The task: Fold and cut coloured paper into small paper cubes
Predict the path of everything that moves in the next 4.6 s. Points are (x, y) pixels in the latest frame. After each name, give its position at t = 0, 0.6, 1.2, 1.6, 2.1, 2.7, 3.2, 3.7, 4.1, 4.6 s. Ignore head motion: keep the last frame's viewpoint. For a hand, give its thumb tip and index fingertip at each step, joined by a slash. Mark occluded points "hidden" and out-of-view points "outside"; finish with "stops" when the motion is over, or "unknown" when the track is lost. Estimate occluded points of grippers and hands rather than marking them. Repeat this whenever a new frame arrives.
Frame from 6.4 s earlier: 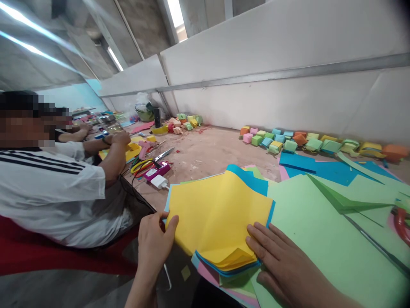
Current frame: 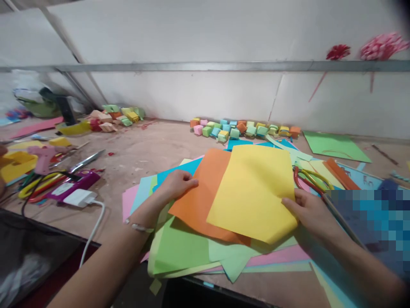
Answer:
yellow paper sheet: (256, 192) (259, 201) (247, 198) (248, 192) (249, 188) (250, 207) (241, 220) (238, 225) (247, 221) (252, 217)
orange paper sheet: (204, 195) (202, 206) (198, 200) stops
left hand: (200, 183)/(190, 188) (230, 202)/(247, 197) (225, 191)/(221, 207) (200, 215)/(209, 210) (216, 243)/(217, 250) (238, 199)/(240, 180) (235, 191)/(235, 185) (232, 194)/(232, 186) (241, 197)/(240, 191) (233, 201)/(231, 197)
right hand: (280, 200)/(277, 196) (291, 189)/(291, 176) (283, 194)/(282, 202) (282, 193)/(283, 200) (285, 192)/(285, 201) (278, 205)/(280, 215) (276, 208)/(280, 220) (274, 210)/(280, 222) (286, 196)/(283, 202) (290, 194)/(292, 187)

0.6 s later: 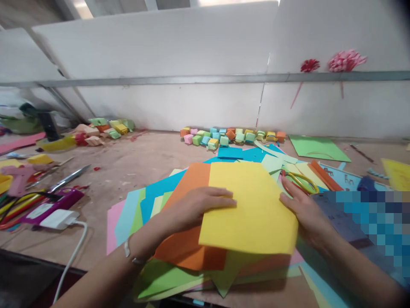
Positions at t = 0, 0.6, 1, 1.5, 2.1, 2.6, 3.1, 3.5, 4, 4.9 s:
yellow paper sheet: (249, 208) (237, 205) (239, 199) (239, 195) (240, 214) (233, 228) (230, 234) (237, 229) (241, 225) (244, 228)
left hand: (219, 211)/(236, 205) (213, 200)/(211, 217) (189, 227)/(198, 221) (207, 255)/(208, 263) (226, 208)/(229, 187) (226, 199)/(226, 193) (223, 202)/(223, 193) (231, 204)/(230, 199) (222, 209)/(221, 205) (223, 197)/(218, 202)
right hand: (278, 193)/(278, 180) (271, 198)/(271, 207) (270, 197)/(273, 205) (273, 197)/(274, 205) (267, 210)/(270, 220) (266, 213)/(271, 225) (264, 216)/(270, 228) (273, 200)/(272, 207) (277, 198)/(279, 192) (275, 198)/(274, 203)

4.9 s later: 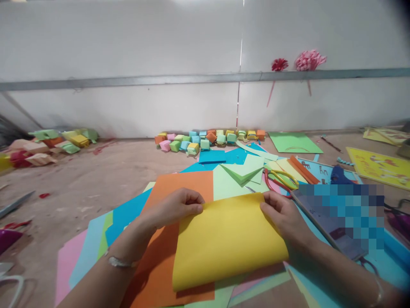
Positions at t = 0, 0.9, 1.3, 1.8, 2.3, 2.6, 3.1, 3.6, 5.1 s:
yellow paper sheet: (229, 240) (210, 217) (213, 212) (213, 211) (216, 214) (215, 214) (214, 213) (214, 214) (206, 213)
left hand: (205, 209)/(201, 214) (179, 201)/(180, 199) (179, 201)/(183, 198) (192, 196)/(195, 197) (213, 201)/(216, 197) (216, 227)/(220, 200) (211, 244)/(221, 230) (216, 234)/(223, 236) (219, 249)/(248, 229)
right hand: (258, 202)/(259, 206) (233, 183)/(236, 189) (232, 185)/(235, 188) (232, 183)/(234, 188) (231, 183)/(233, 186) (231, 183)/(233, 185) (231, 183)/(233, 186) (231, 183)/(233, 186) (228, 186)/(231, 184)

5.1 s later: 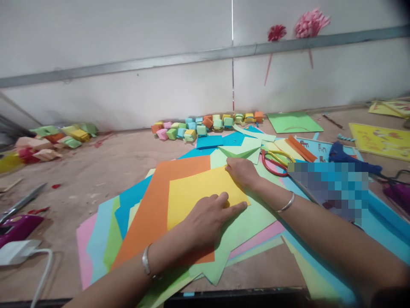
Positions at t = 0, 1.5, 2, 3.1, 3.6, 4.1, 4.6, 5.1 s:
yellow paper sheet: (205, 193) (206, 196) (207, 197) (207, 194) (207, 195) (210, 190) (203, 183) (213, 211)
left hand: (218, 223)/(245, 205) (178, 240)/(196, 236) (143, 247)/(159, 239) (192, 231)/(194, 210) (192, 231)/(194, 210) (193, 230)/(195, 207) (166, 259)/(171, 240) (178, 238)/(184, 245)
right hand: (225, 168)/(229, 166) (224, 180)/(221, 180) (225, 179)/(222, 181) (233, 171)/(230, 173) (215, 183)/(215, 169) (214, 211)/(214, 220) (225, 198)/(224, 205) (239, 218)/(232, 222)

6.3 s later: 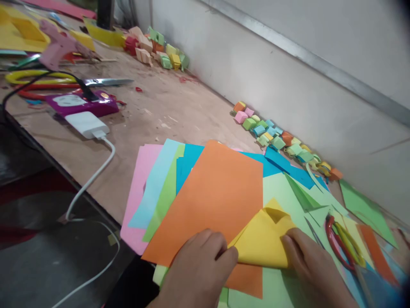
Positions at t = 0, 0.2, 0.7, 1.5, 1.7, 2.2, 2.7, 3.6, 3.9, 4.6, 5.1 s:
yellow paper sheet: (265, 238) (266, 237) (266, 238) (264, 238) (266, 237) (269, 237) (278, 241) stops
left hand: (211, 265)/(223, 269) (209, 265)/(222, 268) (210, 261)/(220, 267) (224, 257)/(234, 260) (234, 269)/(239, 264) (252, 286)/(253, 243) (247, 285)/(252, 243) (247, 282)/(254, 245) (247, 281)/(254, 245) outside/(274, 252) outside/(248, 267)
right hand: (284, 237)/(287, 250) (283, 238)/(286, 249) (282, 240)/(288, 257) (281, 238)/(287, 253) (282, 236)/(281, 238) (297, 246)/(293, 250) (284, 297)/(271, 265) (328, 302)/(305, 279) outside/(311, 279) (301, 290)/(287, 268) (308, 295)/(289, 268)

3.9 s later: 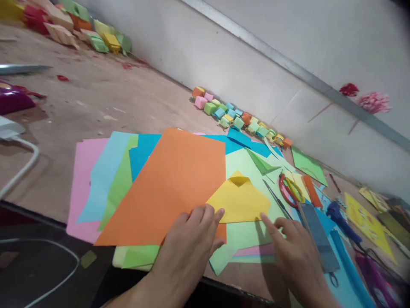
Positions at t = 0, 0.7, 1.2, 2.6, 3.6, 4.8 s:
yellow paper sheet: (239, 201) (236, 200) (237, 201) (241, 235) (237, 206) (238, 206)
left hand: (217, 239)/(220, 210) (244, 251)/(234, 209) (221, 259)/(215, 227) (218, 228)/(232, 224) (215, 213)/(213, 210) (219, 234)/(233, 220)
right hand: (278, 235)/(264, 221) (257, 230)/(246, 219) (261, 231)/(247, 218) (272, 228)/(260, 230) (265, 223)/(269, 231) (271, 247)/(256, 223)

